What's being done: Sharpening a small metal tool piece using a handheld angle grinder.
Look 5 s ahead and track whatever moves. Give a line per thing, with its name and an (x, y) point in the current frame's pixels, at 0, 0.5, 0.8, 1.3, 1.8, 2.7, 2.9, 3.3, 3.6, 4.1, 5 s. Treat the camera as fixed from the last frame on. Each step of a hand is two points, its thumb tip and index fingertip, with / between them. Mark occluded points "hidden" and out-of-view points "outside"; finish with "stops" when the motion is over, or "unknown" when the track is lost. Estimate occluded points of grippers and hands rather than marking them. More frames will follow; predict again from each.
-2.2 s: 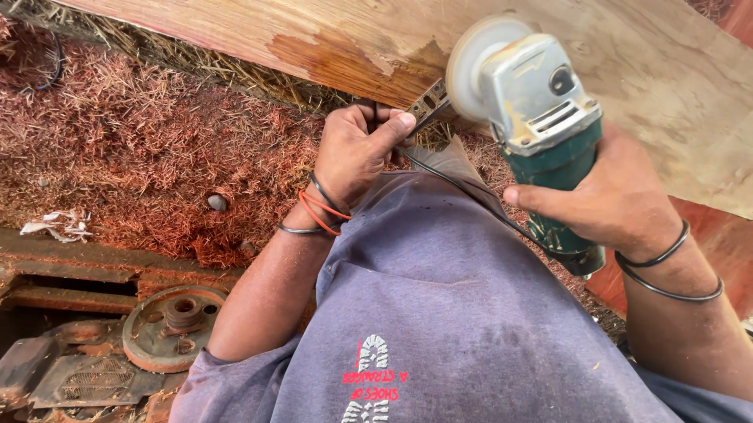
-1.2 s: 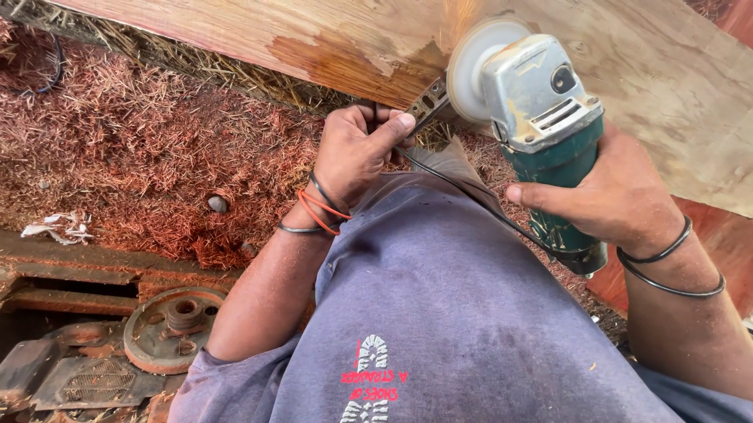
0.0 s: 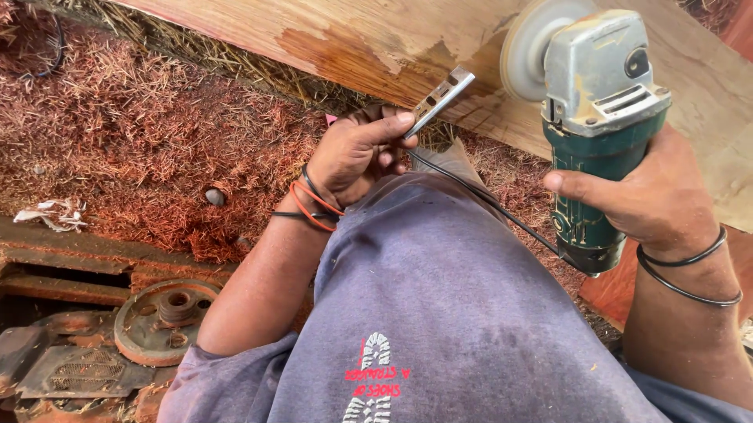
green and silver angle grinder: (600, 127) (600, 130) (601, 130) (568, 137) (539, 153) (558, 136) (566, 132) (582, 127) (556, 137) (532, 155) (567, 129)
small slotted metal blade: (439, 100) (436, 101) (438, 103) (437, 100) (428, 105) (435, 100) (437, 98) (438, 99) (436, 98) (424, 108) (438, 100)
right hand: (560, 185)/(580, 131) (558, 187)/(579, 133) (557, 188)/(578, 132) (532, 194)/(555, 137) (509, 208)/(532, 148) (523, 194)/(548, 137) (530, 189)/(551, 137) (543, 185)/(565, 132) (524, 195)/(549, 140) (503, 207)/(524, 146) (529, 185)/(553, 134)

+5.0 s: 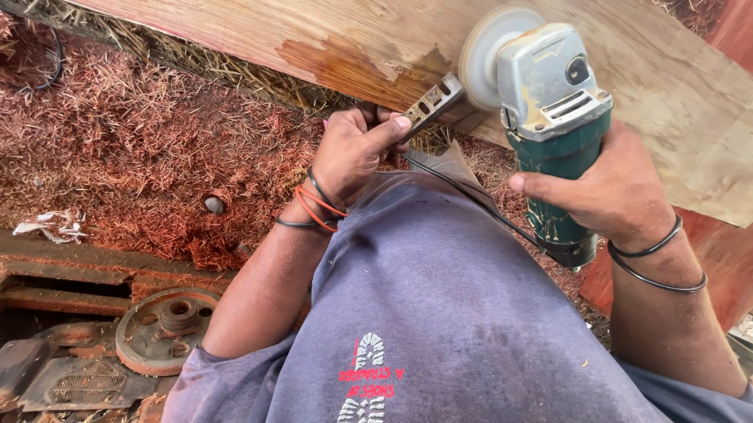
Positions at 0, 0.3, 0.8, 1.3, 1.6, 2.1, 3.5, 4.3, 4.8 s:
green and silver angle grinder: (558, 132) (572, 128) (528, 146) (519, 155) (529, 148) (532, 142) (583, 118) (579, 128) (580, 126)
right hand: (521, 187)/(544, 136) (534, 184)/(557, 130) (502, 200)/(526, 138) (493, 208)/(512, 150) (502, 201)/(525, 144) (505, 198)/(525, 140) (543, 176)/(566, 126) (540, 185)/(560, 131) (541, 184)/(562, 130)

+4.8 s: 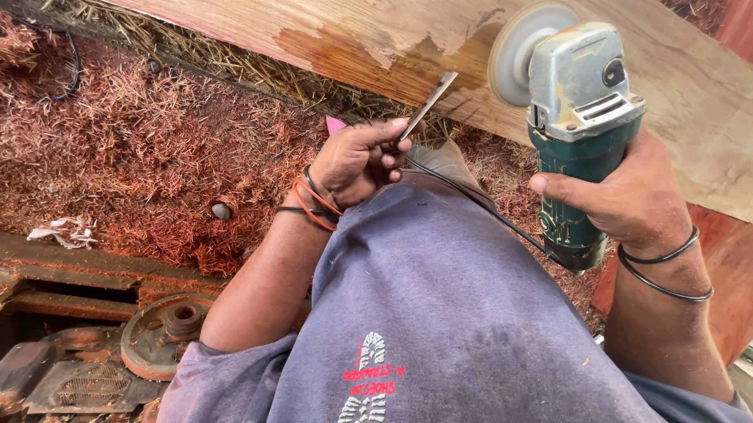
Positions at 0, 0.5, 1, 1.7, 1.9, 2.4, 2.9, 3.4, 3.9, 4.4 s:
green and silver angle grinder: (584, 129) (583, 131) (549, 138) (520, 164) (525, 161) (529, 156) (534, 150) (540, 146) (551, 139) (584, 121)
left hand: (396, 121)/(410, 129) (400, 125)/(409, 127) (414, 121)/(416, 121) (415, 114)/(416, 119) (416, 115)/(417, 119) (414, 119)/(416, 120) (413, 120)/(414, 123) (412, 123)/(415, 126) stops
right hand: (544, 187)/(566, 133) (543, 188)/(566, 134) (516, 193)/(541, 142) (496, 212)/(523, 161) (501, 210)/(525, 155) (504, 208)/(524, 154) (509, 204)/(528, 151) (515, 200)/(534, 145) (524, 193)/(541, 144) (547, 177)/(568, 129)

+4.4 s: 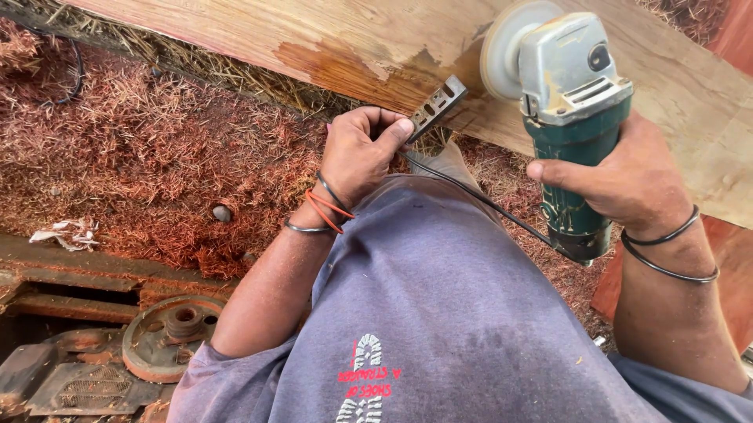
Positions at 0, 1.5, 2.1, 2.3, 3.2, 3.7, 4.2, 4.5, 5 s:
green and silver angle grinder: (574, 118) (547, 133) (564, 125) (557, 127) (545, 134) (546, 136) (538, 142) (544, 135) (564, 118)
right hand: (539, 174)/(560, 126) (520, 187)/(538, 139) (532, 180)/(550, 133) (529, 183)/(547, 141) (520, 189)/(534, 141) (522, 190)/(537, 141) (516, 197)/(533, 144) (521, 190)/(536, 140) (536, 176)/(550, 133)

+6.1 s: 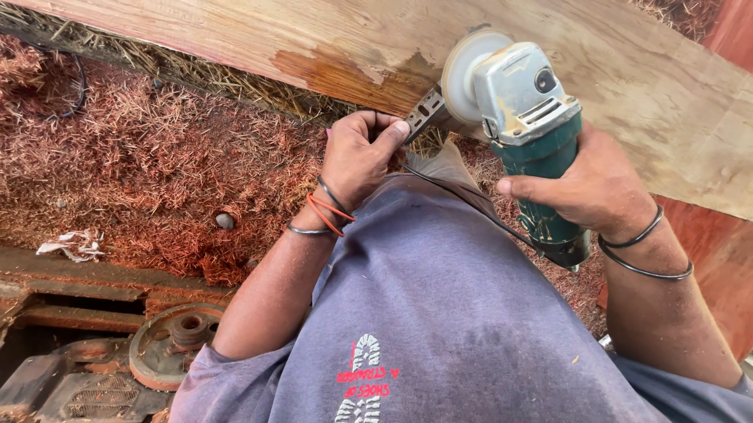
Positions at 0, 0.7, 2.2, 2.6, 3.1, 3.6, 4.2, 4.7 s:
green and silver angle grinder: (532, 136) (547, 120) (554, 126) (537, 132) (512, 153) (496, 167) (505, 161) (517, 145)
small slotted metal blade: (425, 112) (427, 109) (421, 109) (422, 108) (411, 118) (405, 125) (408, 122) (413, 116)
right hand: (510, 193)/(527, 138) (523, 176)/(538, 133) (523, 183)/(542, 129) (512, 187)/(528, 135) (490, 206)/(506, 149) (482, 217)/(505, 160) (487, 213)/(500, 155) (496, 199)/(514, 143)

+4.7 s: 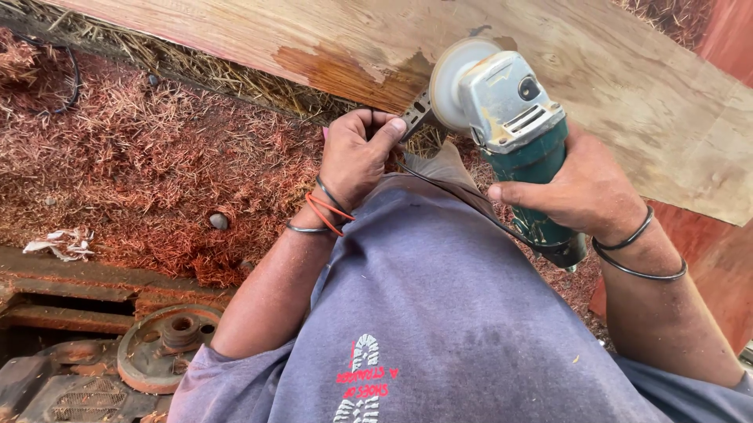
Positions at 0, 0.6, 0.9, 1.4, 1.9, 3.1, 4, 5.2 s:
green and silver angle grinder: (520, 143) (534, 126) (547, 116) (533, 132) (505, 162) (502, 165) (526, 134) (539, 123)
right hand: (500, 196)/(517, 141) (514, 181)/(528, 128) (524, 173)/(537, 125) (511, 186)/(528, 136) (488, 211)/(507, 158) (487, 213)/(507, 158) (506, 186)/(525, 134) (517, 179)/(531, 128)

